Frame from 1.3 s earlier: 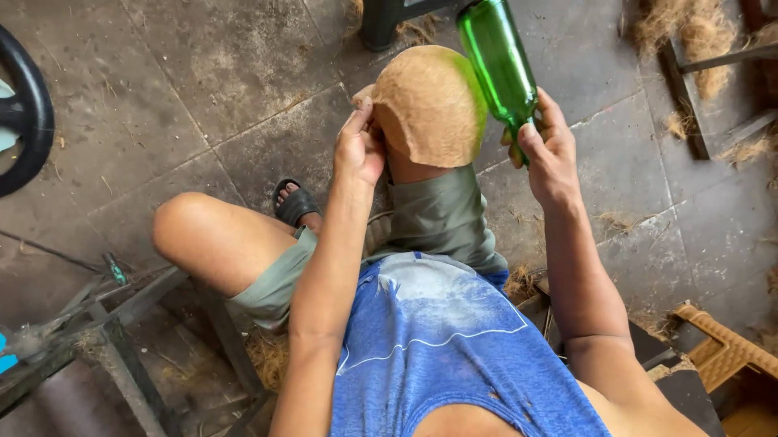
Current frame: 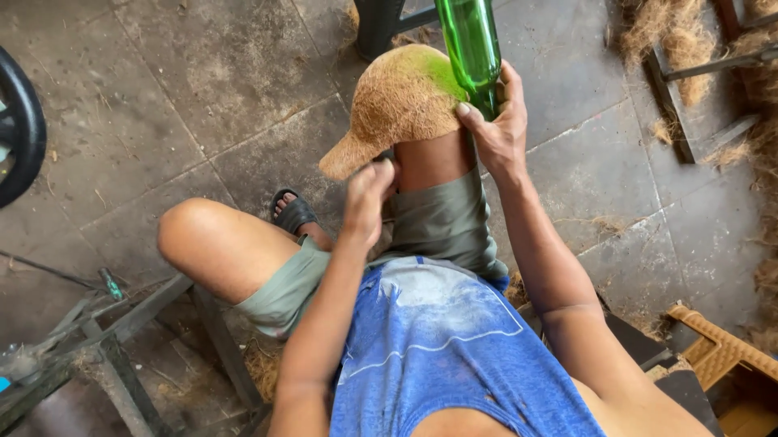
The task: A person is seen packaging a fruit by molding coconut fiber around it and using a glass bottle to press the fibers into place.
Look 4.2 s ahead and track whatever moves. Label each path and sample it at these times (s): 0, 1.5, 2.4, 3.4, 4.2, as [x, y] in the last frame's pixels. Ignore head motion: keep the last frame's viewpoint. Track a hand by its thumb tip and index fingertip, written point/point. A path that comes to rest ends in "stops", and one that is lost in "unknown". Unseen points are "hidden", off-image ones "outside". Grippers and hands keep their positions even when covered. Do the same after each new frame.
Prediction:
coconut fiber cap: [401, 102] [422, 109] [435, 95] [425, 95] [433, 84]
green glass bottle: [470, 49] [483, 155] [492, 165] [469, 139] [499, 157]
left hand: [387, 165]/[396, 163] [406, 99]/[376, 66] [422, 99]/[391, 66] [543, 154]/[517, 148] [438, 120]/[433, 110]
right hand: [459, 103]/[493, 54] [516, 198]/[534, 156] [530, 198]/[537, 156] [535, 190]/[523, 189] [540, 192]/[513, 184]

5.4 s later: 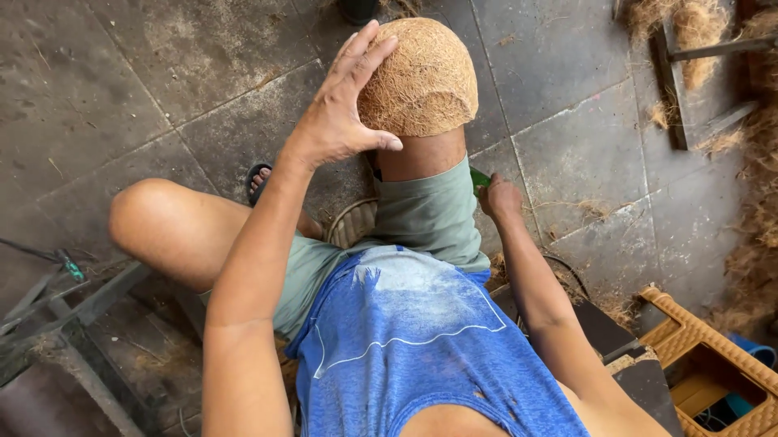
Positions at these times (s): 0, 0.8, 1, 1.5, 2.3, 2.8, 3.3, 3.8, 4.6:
coconut fiber cap: [417, 76] [412, 91] [421, 93] [415, 88] [386, 95] [385, 51] [260, 89] [249, 194] [273, 191]
green glass bottle: [480, 180] [482, 198] [482, 198] [482, 198] [482, 198] [482, 198] hidden hidden hidden
left hand: [405, 150]/[393, 42] [381, 101]/[361, 46] [391, 94]/[372, 42] [389, 91]/[366, 43] [397, 139]/[401, 128] [404, 83]/[407, 77] [269, 140]/[266, 116] [290, 231]/[274, 218] [295, 230]/[293, 229]
right hand: [478, 186]/[493, 184] [492, 135]/[490, 124] [502, 113]/[505, 94] [433, 126]/[429, 116] [408, 126]/[412, 123] [436, 69]/[436, 69] [303, 140]/[309, 122] [284, 226]/[280, 227] [295, 226]/[299, 227]

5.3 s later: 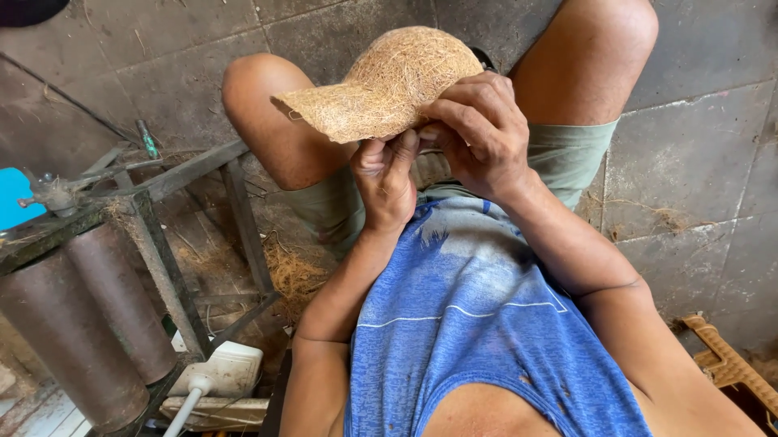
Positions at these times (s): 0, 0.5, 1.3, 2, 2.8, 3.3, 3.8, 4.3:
left hand: [415, 134]/[417, 118] [416, 136]/[414, 137] [402, 134]/[398, 113] [392, 138]/[386, 122] [395, 143]/[397, 142] [397, 141]/[395, 146] [405, 143]/[408, 138] [406, 142]/[412, 138]
right hand: [429, 122]/[427, 107] [429, 122]/[432, 114] [428, 122]/[429, 115] [414, 122]/[414, 115] [407, 132]/[402, 122] [403, 137]/[401, 117] [405, 133]/[406, 114] [412, 130]/[417, 108]

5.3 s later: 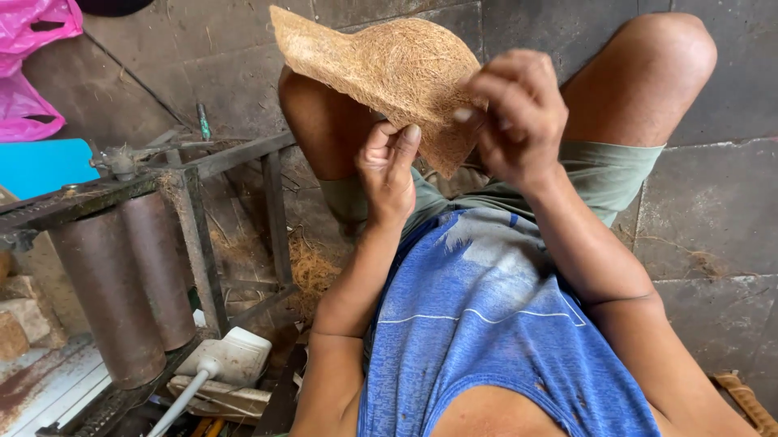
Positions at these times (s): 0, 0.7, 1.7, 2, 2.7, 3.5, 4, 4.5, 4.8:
coconut fiber cap: [391, 75] [412, 60] [418, 55] [412, 52] [470, 81] [486, 95] [458, 51] [452, 64] [444, 76]
left hand: [413, 131]/[414, 135] [428, 117]/[428, 99] [451, 117]/[441, 87] [442, 109]/[436, 86] [473, 169]/[474, 92] [460, 166]/[451, 73] [399, 122]/[363, 55] [398, 113]/[364, 49] [359, 90]/[380, 43]
right hand: [458, 103]/[469, 75] [478, 110]/[485, 95] [482, 102]/[490, 98] [504, 97]/[501, 90] [489, 141]/[477, 134] [473, 154]/[476, 147] [563, 76]/[520, 38] [526, 81]/[528, 40] [510, 91]/[512, 70]

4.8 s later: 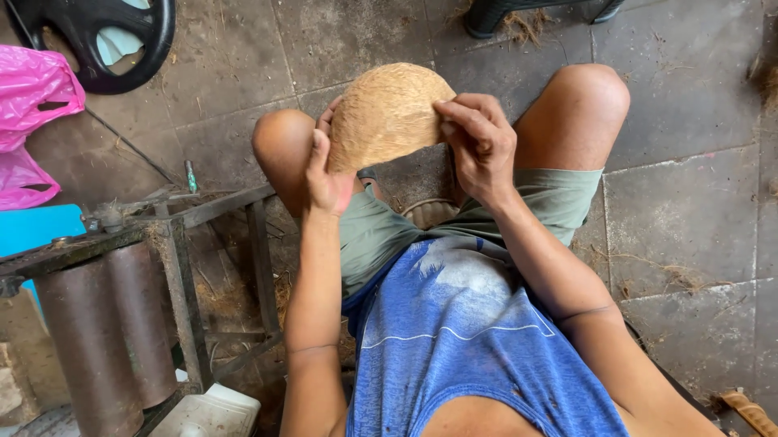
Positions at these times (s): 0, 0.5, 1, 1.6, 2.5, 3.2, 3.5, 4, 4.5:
coconut fiber cap: [389, 113] [403, 109] [429, 66] [445, 92] [462, 114] [469, 107] [473, 108] stops
left hand: [319, 130]/[337, 93] [329, 130]/[337, 96] [435, 153]/[426, 123] [449, 177]/[437, 122] [425, 175]/[428, 173] [425, 171]/[419, 177] [424, 172]/[410, 183] [421, 172]/[408, 185] [418, 169]/[417, 179]
right hand: [443, 120]/[439, 102] [494, 120]/[487, 92] [499, 119]/[489, 113] [452, 162]/[446, 151] [437, 152]/[441, 154] [426, 155]/[432, 158] [423, 156]/[427, 161] [410, 158]/[415, 159] [409, 158]/[413, 158]

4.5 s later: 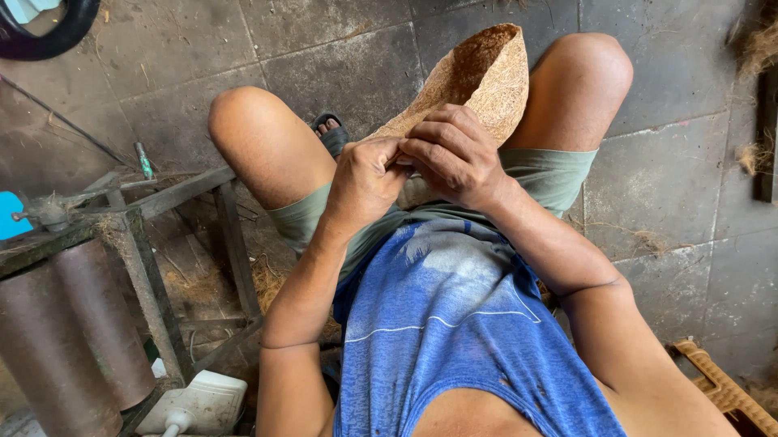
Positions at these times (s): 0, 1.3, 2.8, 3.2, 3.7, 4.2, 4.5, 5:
coconut fiber cap: [472, 85] [475, 79] [462, 107] [441, 143] [423, 54] [393, 89] [392, 105] [398, 107]
left hand: [407, 156]/[406, 168] [378, 152]/[374, 148] [425, 179]/[422, 146] [443, 163]/[449, 162] [432, 128]/[434, 130] [434, 122]/[446, 120] [437, 118]/[443, 107] [430, 122]/[408, 93]
right hand: [399, 150]/[403, 148] [422, 137]/[429, 119] [467, 141]/[468, 143] [456, 166]/[451, 171] [459, 140]/[464, 131] [465, 108]/[468, 107] stops

